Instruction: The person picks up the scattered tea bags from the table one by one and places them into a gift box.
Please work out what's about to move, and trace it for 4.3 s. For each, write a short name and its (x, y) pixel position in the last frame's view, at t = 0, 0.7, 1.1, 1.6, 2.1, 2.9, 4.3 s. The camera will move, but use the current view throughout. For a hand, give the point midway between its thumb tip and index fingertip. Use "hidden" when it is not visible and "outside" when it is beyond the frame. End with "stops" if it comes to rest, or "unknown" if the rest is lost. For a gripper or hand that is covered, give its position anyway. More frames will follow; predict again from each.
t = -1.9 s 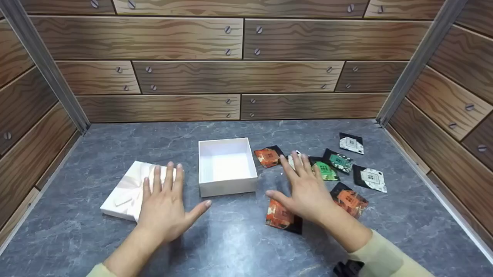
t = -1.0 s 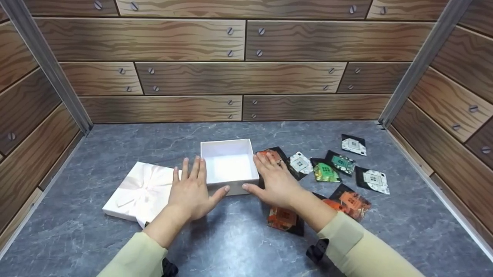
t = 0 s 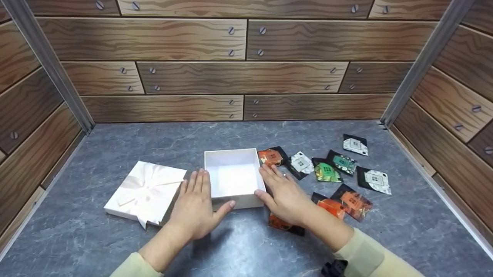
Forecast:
rust-orange and black tea bag: (284, 224) (284, 224) (284, 224) (284, 224) (284, 224) (288, 215) (285, 176)
right hand: (265, 181) (269, 190) (268, 190) (271, 188) (293, 195) (292, 208) (294, 175)

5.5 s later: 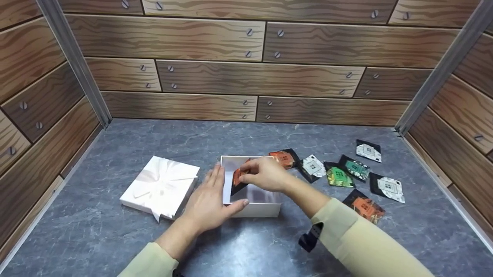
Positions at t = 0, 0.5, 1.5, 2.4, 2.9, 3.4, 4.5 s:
right hand: (247, 177) (246, 182) (246, 185) (275, 159) (342, 166) (370, 199) (366, 199)

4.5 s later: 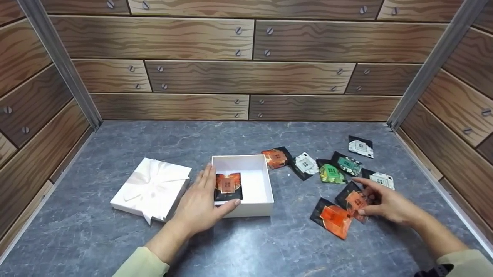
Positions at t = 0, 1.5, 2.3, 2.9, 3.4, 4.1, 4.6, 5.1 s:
brownish-orange and black tea bag: (353, 201) (326, 171) (248, 163) (230, 179) (227, 182) stops
right hand: (359, 195) (337, 169) (261, 163) (240, 176) (237, 187) (244, 177) (274, 155) (337, 150)

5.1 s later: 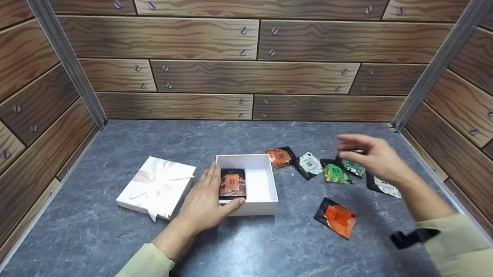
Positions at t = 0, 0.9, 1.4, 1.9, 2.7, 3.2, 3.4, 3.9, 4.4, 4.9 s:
white and black tea bag: (384, 185) (384, 185) (384, 184) (389, 186) (389, 186) (389, 183) (385, 175) (342, 153) (287, 154) (251, 165)
right hand: (341, 150) (389, 177) (387, 179) (388, 180) (394, 185) (394, 181) (391, 174) (351, 157) (297, 158) (262, 167)

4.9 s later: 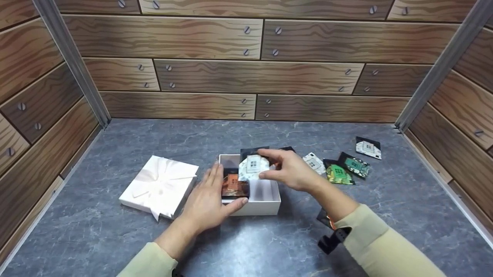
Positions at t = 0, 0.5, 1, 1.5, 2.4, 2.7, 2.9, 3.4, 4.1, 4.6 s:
white and black tea bag: (254, 165) (239, 173) (234, 177) (234, 179) stops
bright orange and black tea bag: (327, 218) (327, 218) (327, 218) (327, 218) (327, 218) (327, 218) (327, 218) (327, 218) (327, 218) (337, 215)
right hand: (265, 166) (251, 173) (244, 177) (243, 179) (266, 162) (296, 154) (315, 156) (341, 180) (348, 208) (346, 207)

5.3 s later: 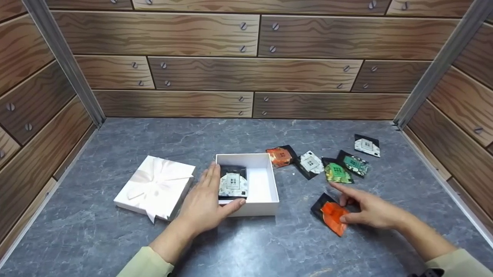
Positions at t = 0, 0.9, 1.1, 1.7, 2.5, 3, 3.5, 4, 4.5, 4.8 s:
bright orange and black tea bag: (330, 214) (329, 214) (329, 214) (330, 199) (272, 165) (234, 173) (231, 178) stops
right hand: (338, 201) (334, 205) (334, 207) (342, 197) (286, 167) (247, 172) (242, 178) (245, 177) (264, 156) (308, 136)

